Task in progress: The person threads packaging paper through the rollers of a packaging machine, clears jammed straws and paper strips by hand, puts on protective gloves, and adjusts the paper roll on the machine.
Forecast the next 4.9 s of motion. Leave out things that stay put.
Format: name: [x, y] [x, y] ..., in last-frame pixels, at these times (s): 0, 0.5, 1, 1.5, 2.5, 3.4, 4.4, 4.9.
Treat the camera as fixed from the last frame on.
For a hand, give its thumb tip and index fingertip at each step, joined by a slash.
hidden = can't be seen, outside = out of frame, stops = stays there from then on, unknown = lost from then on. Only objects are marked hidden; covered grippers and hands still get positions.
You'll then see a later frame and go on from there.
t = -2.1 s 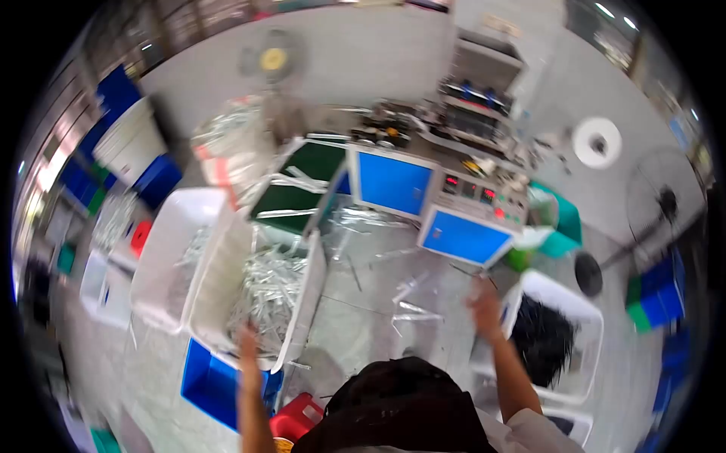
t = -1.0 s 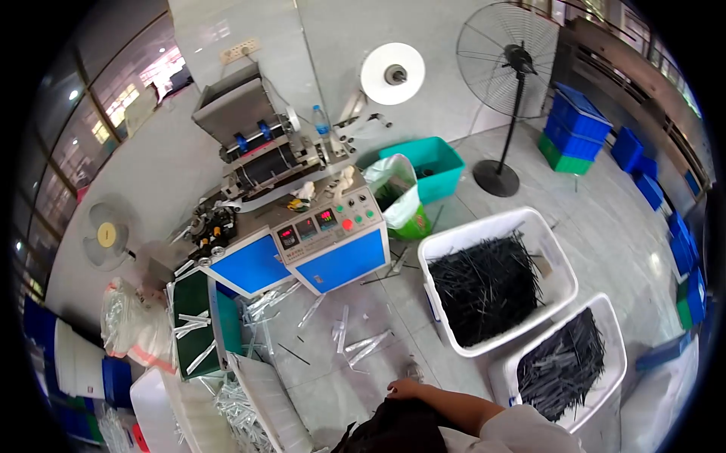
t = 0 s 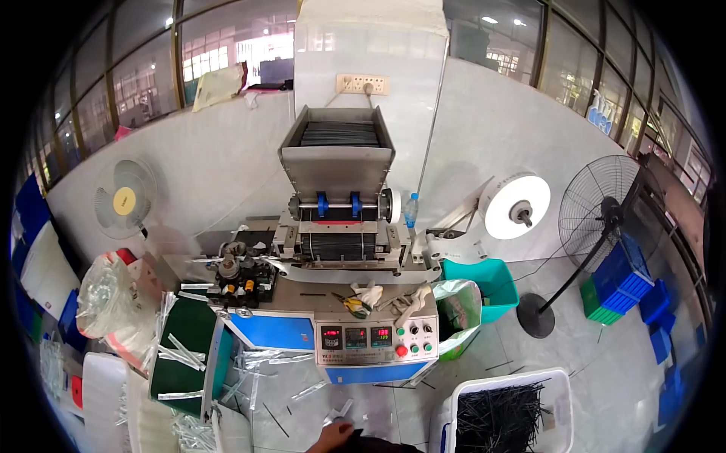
left hand: [353, 424]/[349, 419] [313, 413]/[310, 414] [310, 390]/[308, 395] [304, 370]/[302, 374] [308, 400]/[308, 403] [307, 400]/[306, 404] [307, 396]/[305, 400] [302, 408]/[300, 412]
right hand: outside [499, 263]/[508, 245] [499, 170]/[503, 167] [478, 202]/[480, 198] [495, 174]/[500, 168] [399, 328]/[399, 326] [377, 300]/[378, 294] [403, 346]/[406, 349]

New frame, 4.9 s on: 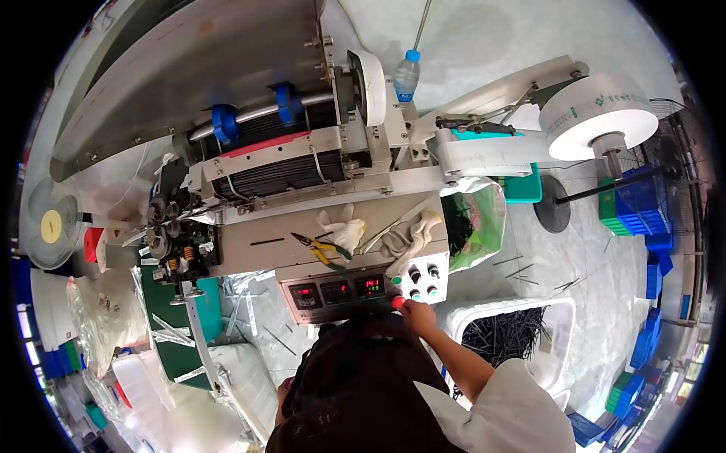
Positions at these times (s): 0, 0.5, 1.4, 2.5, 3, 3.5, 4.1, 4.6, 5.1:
small bunch of black straws: hidden hidden hidden [207, 220] [223, 220] [175, 276] [122, 238] [191, 291] hidden
white printed straw wrapper: hidden hidden hidden hidden [129, 229] [123, 236] [128, 234] [176, 271] [179, 279]
left hand: [294, 379]/[294, 379] [289, 386]/[290, 387] [177, 338]/[179, 336] [171, 180]/[170, 187] [125, 227]/[122, 219] [113, 248]/[112, 248] [124, 258]/[137, 276] [174, 287]/[194, 285] [180, 301]/[184, 315]
right hand: [399, 308]/[404, 308] [392, 302]/[398, 308] [212, 208]/[212, 208] [210, 212]/[209, 215] [230, 213]/[229, 217] [187, 240]/[185, 247] [113, 245]/[122, 244] [179, 295]/[187, 280] unknown

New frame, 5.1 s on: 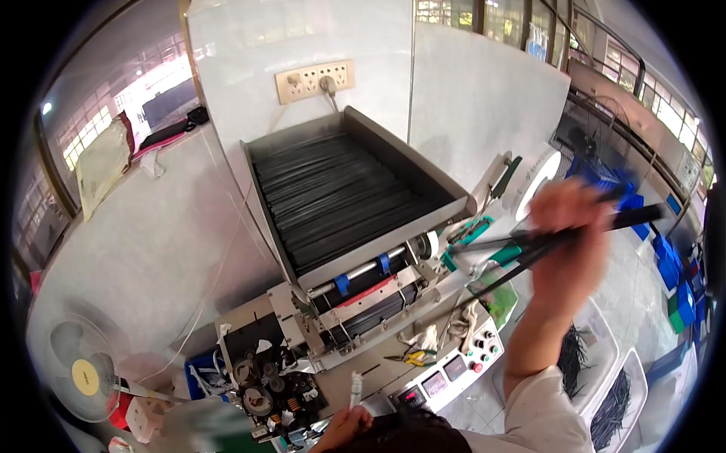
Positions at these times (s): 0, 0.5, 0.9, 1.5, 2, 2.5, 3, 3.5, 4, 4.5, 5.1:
small bunch of black straws: [556, 240] [350, 227] hidden hidden hidden hidden hidden hidden hidden hidden hidden
white printed straw wrapper: [355, 393] [329, 418] [339, 417] [363, 434] [376, 424] [379, 421] [381, 422] [383, 420] [392, 424] [363, 437] [250, 448]
left hand: [361, 409]/[365, 421] [325, 426]/[335, 427] [338, 429]/[350, 424] [366, 429]/[367, 437] [380, 418]/[379, 429] [380, 413]/[382, 424] [380, 416]/[381, 425] [384, 414]/[384, 421] [392, 416]/[391, 422] [364, 428]/[366, 431] [233, 436]/[246, 438]
right hand: [590, 206]/[559, 228] [370, 226]/[365, 219] [394, 242]/[392, 236] [533, 173]/[541, 152] [529, 173]/[543, 148] [486, 273]/[485, 263] [471, 355]/[469, 346] [473, 353]/[470, 347] [468, 348]/[467, 347] [414, 370]/[415, 363] [387, 416]/[388, 412]

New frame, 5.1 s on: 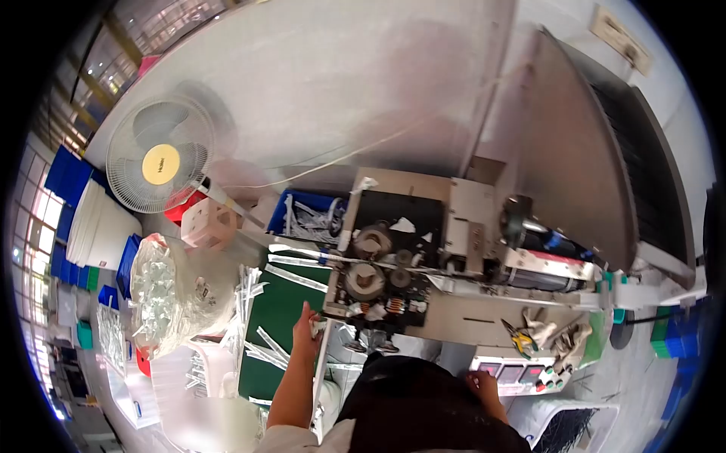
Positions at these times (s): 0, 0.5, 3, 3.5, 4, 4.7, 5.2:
white printed straw wrapper: [316, 325] [200, 250] hidden [267, 271] [308, 214] hidden hidden
few loose black straws: hidden hidden hidden hidden hidden [456, 286] [440, 317]
left hand: [307, 303]/[317, 310] [196, 250]/[200, 249] unknown
right hand: [466, 379]/[468, 375] [451, 390]/[453, 388] unknown

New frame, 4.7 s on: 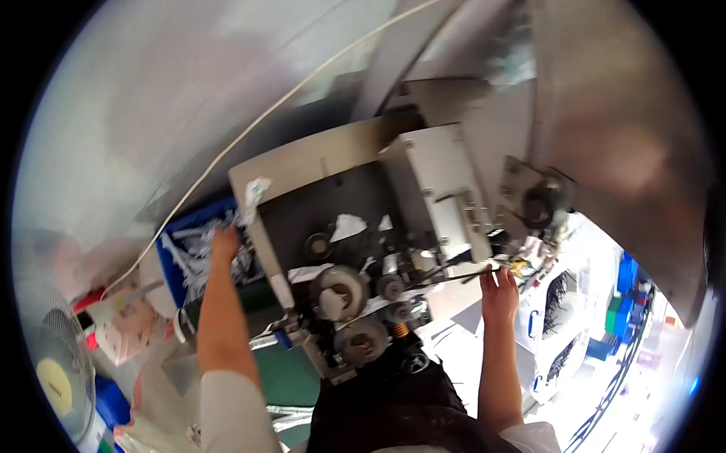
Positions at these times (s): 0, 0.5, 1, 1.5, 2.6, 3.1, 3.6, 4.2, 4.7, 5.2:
few loose black straws: [459, 275] [457, 313] hidden hidden [481, 384] [539, 334] [562, 305] [579, 306] [615, 313] hidden
left hand: [235, 228]/[224, 231] [193, 310]/[187, 304] unknown
right hand: [504, 269]/[502, 267] [472, 267]/[468, 262] unknown

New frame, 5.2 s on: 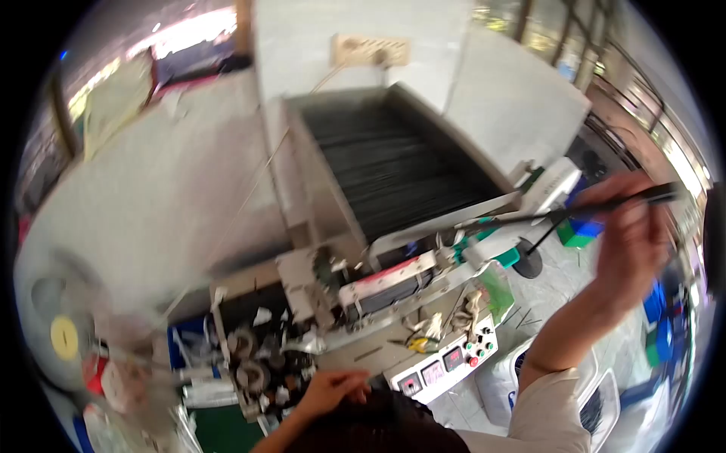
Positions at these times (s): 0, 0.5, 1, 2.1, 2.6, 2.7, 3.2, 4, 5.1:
long white packaging paper strip: [403, 309] [403, 309] [395, 315] [376, 318] [344, 356] [346, 360] [348, 372] [336, 362] [371, 336]
left hand: [358, 384]/[366, 380] [303, 368]/[300, 362] [318, 350]/[322, 352] [317, 372]/[315, 373] [211, 320]/[206, 325] [210, 316]/[207, 324] [210, 316]/[205, 317] [250, 365]/[249, 328] [303, 407]/[293, 399]
right hand: [615, 205]/[599, 190] [455, 188]/[457, 158] [388, 375]/[384, 371] [304, 356]/[307, 355] [293, 353]/[288, 343] [291, 351]/[287, 345] [313, 355]/[308, 346] [295, 383]/[291, 375] [319, 389]/[305, 383]

